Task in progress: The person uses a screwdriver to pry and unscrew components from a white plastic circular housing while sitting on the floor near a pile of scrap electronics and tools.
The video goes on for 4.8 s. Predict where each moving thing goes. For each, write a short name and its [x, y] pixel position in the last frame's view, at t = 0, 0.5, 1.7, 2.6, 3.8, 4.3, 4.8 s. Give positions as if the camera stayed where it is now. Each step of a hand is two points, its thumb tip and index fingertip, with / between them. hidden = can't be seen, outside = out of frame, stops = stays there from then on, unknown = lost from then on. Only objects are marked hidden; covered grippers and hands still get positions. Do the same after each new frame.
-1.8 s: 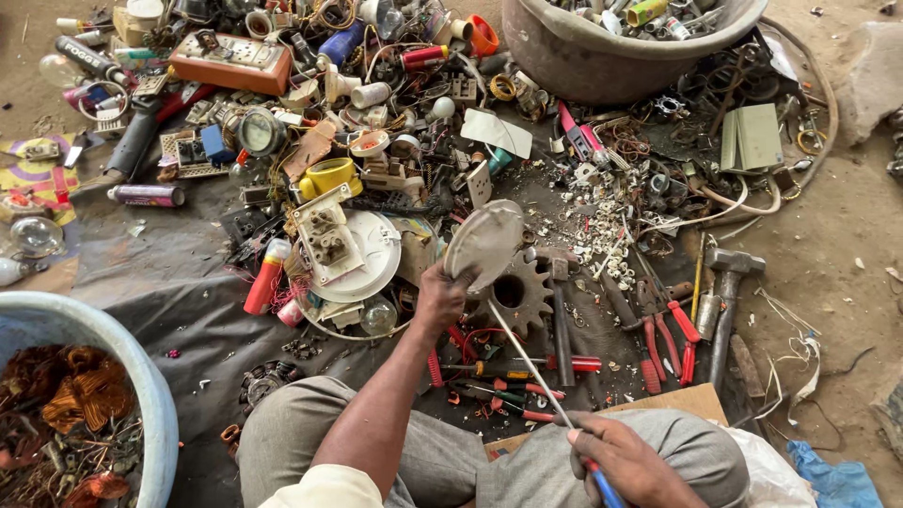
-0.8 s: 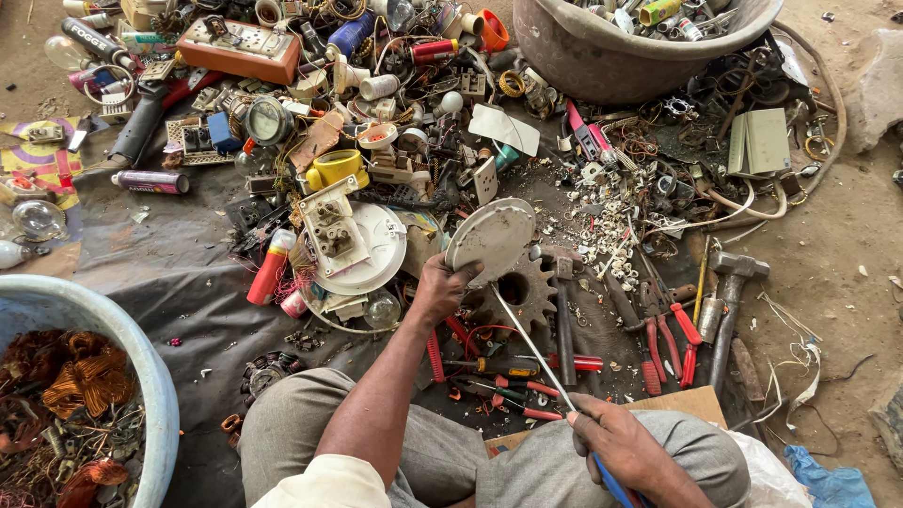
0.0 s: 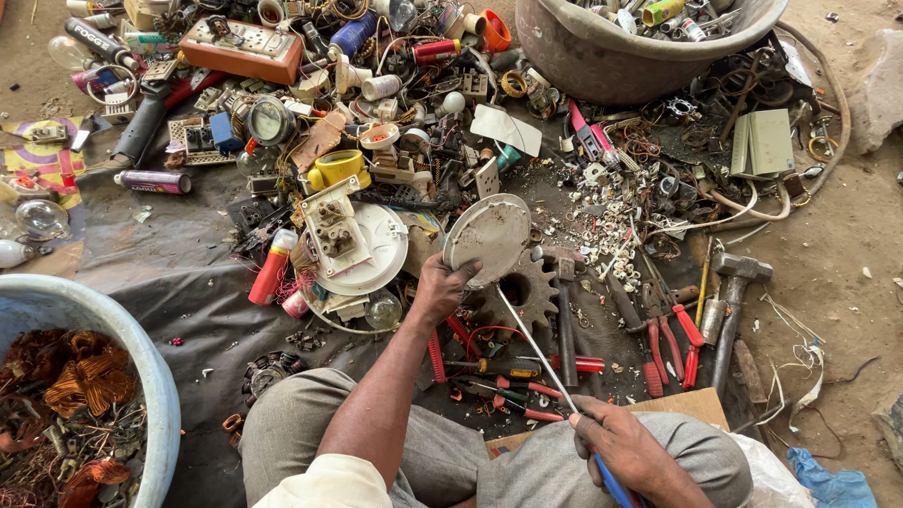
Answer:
long screwdriver with blue and red handle: [567, 398] [575, 396] [589, 363] [577, 365] [576, 380] [618, 376] [593, 400]
right hand: [572, 420]/[558, 417] [585, 418]/[563, 406] [614, 395]/[603, 352] [587, 386]/[574, 351] [562, 377]/[566, 363] [640, 459]/[653, 417] [618, 445]/[617, 447]

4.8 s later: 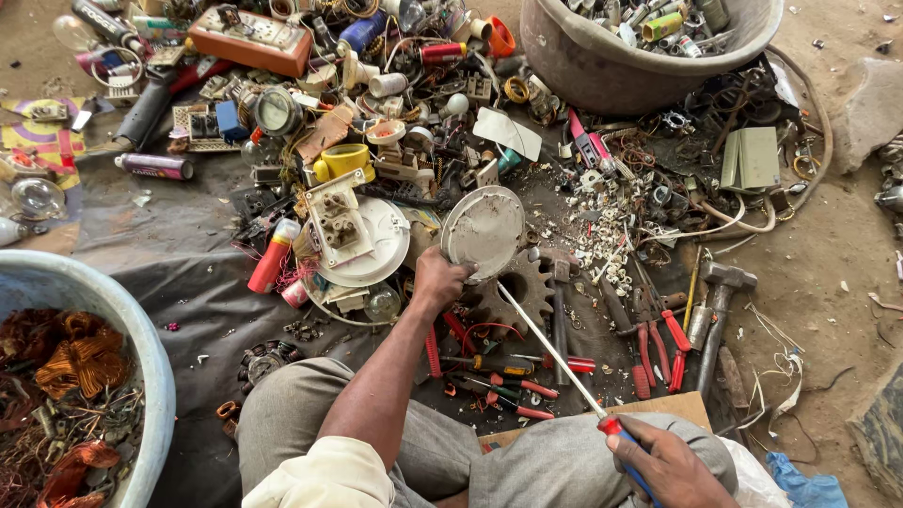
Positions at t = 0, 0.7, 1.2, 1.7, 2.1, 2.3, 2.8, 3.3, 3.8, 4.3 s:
left hand: [474, 266]/[461, 256] [474, 268]/[464, 258] [476, 272]/[477, 256] [476, 277]/[478, 262] [477, 272]/[474, 264] [479, 272]/[474, 264] [478, 272]/[471, 264] [477, 276]/[475, 265] stops
right hand: [606, 433]/[605, 436] [607, 431]/[606, 438] [627, 412]/[606, 428] [602, 431]/[591, 457] [610, 436]/[594, 452] [608, 428]/[588, 439] [610, 427]/[589, 437] [631, 418]/[595, 431] [624, 429]/[596, 433] [623, 418]/[589, 431]

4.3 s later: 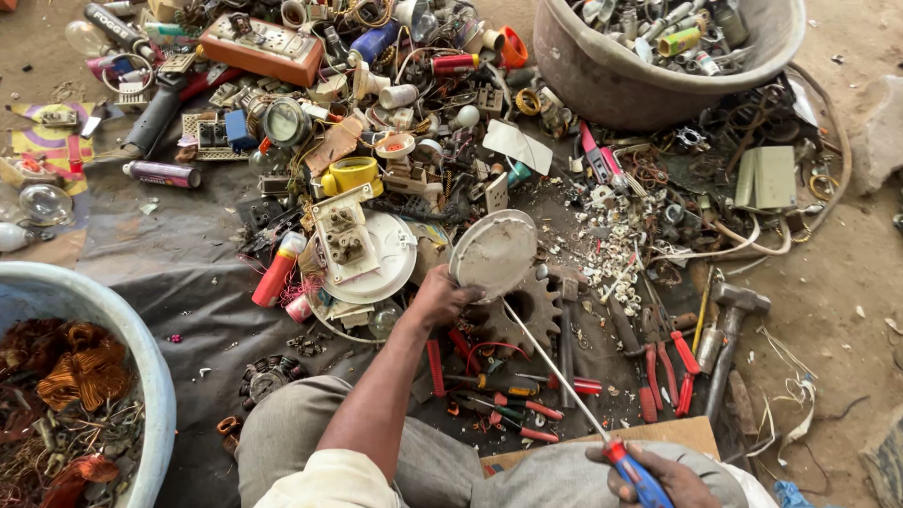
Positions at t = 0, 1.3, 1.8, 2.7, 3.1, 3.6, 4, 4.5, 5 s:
white circular plastic housing: [492, 255] [501, 254] [501, 250] [497, 250] [534, 268] [508, 265] [482, 249] [489, 257] [502, 258]
long screwdriver with blue and red handle: [584, 409] [607, 394] [598, 388] [599, 388] [616, 310] [584, 303] [576, 356] [564, 409] [575, 415]
left hand: [482, 292]/[487, 282] [487, 290]/[487, 277] [489, 287]/[490, 280] [489, 285]/[488, 275] [515, 289]/[524, 294] [491, 275]/[482, 263] [473, 257]/[470, 245] [478, 261]/[466, 248] [492, 257]/[485, 244]
right hand: [629, 442]/[594, 454] [621, 434]/[663, 397] [592, 398]/[618, 401] [592, 390]/[605, 388] [579, 316]/[576, 308] [565, 289]/[563, 286] [582, 358]/[562, 357] [572, 449]/[571, 426] [581, 448]/[578, 428]

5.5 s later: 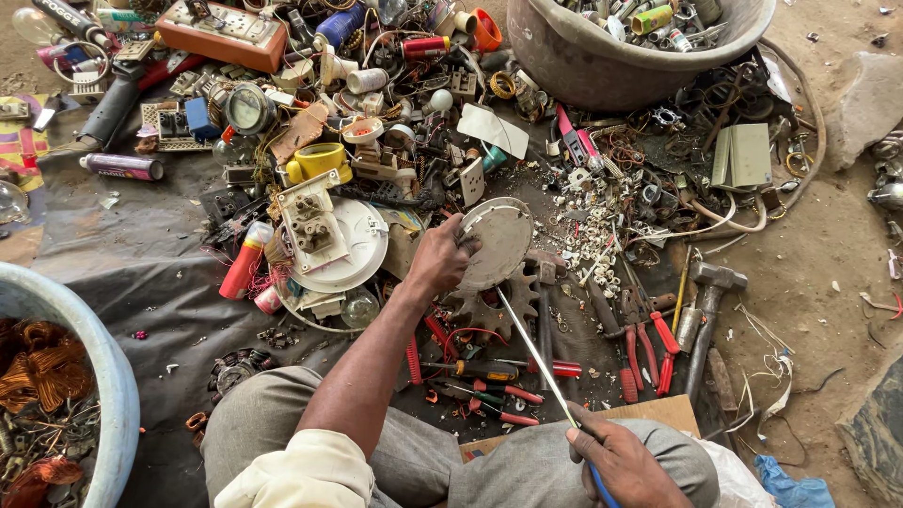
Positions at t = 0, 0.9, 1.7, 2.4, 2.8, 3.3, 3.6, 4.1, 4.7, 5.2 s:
long screwdriver with blue and red handle: [560, 399] [562, 398] [602, 387] [568, 399] [576, 401] [585, 388] [603, 383] [590, 371] [568, 398] [563, 404]
right hand: [570, 434]/[560, 408] [572, 435]/[565, 409] [629, 386]/[598, 391] [582, 427]/[570, 388] [578, 406]/[558, 390] [584, 390]/[570, 386] [582, 374]/[564, 363] [591, 385]/[580, 347] [547, 369]/[538, 377] [578, 441]/[607, 397]

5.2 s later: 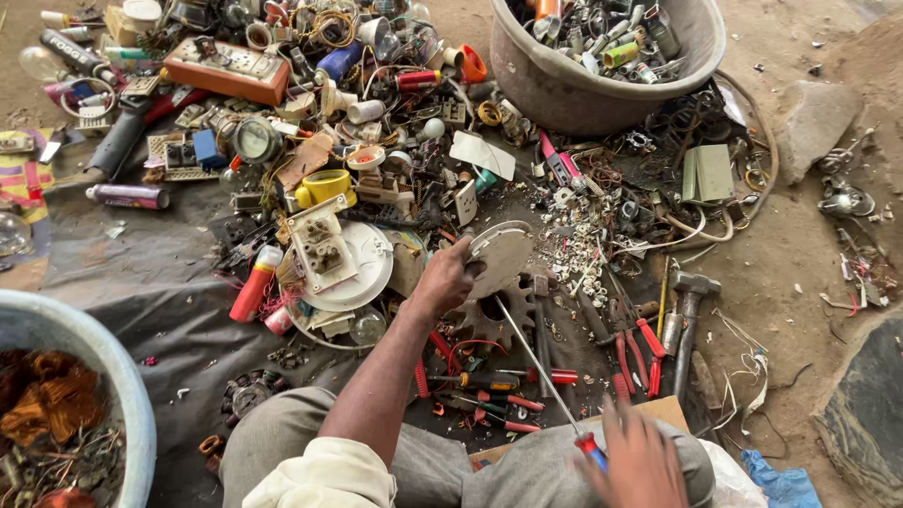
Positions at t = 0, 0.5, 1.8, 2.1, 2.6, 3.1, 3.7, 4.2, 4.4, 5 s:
white circular plastic housing: [497, 260] [478, 265] [482, 257] stops
long screwdriver with blue and red handle: [563, 405] [588, 406] [579, 405] [580, 403] [589, 397] [597, 377] [594, 386] [597, 370] [609, 357] [616, 348]
left hand: [483, 266]/[471, 262] [466, 267]/[457, 252] [469, 263]/[460, 247] [473, 261]/[464, 242] [473, 263]/[468, 243] [473, 262]/[467, 246] [474, 262]/[467, 241] [471, 263]/[466, 244] stops
right hand: [580, 439]/[603, 395] [630, 451]/[623, 436] [621, 465]/[632, 446] [627, 460]/[632, 448] [646, 442]/[632, 437] [643, 402]/[630, 391] [669, 410]/[649, 391] [660, 421]/[630, 381] [666, 380]/[680, 368] [656, 360]/[665, 340]

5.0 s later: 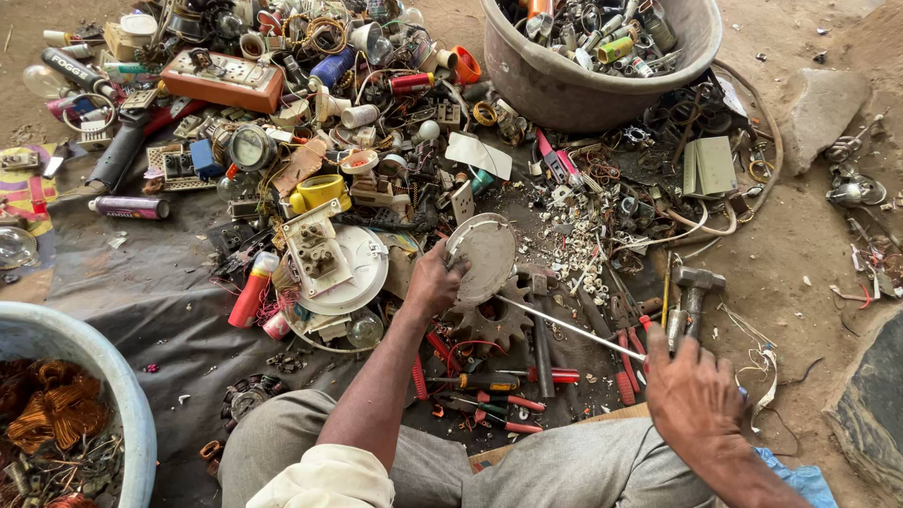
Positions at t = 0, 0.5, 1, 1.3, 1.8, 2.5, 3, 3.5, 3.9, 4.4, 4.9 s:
long screwdriver with blue and red handle: [618, 349] [609, 362] [608, 371] [615, 365] [621, 335] [618, 345] [612, 363] [591, 390] stops
right hand: [659, 361]/[669, 340] [608, 376]/[617, 348] [575, 355]/[577, 350] [570, 347]/[583, 348] [562, 307]/[569, 317] [540, 301]/[548, 313] [535, 309]/[540, 317] [523, 322]/[526, 326] [520, 318]/[522, 324] [516, 318]/[522, 326] [514, 299]/[512, 311]

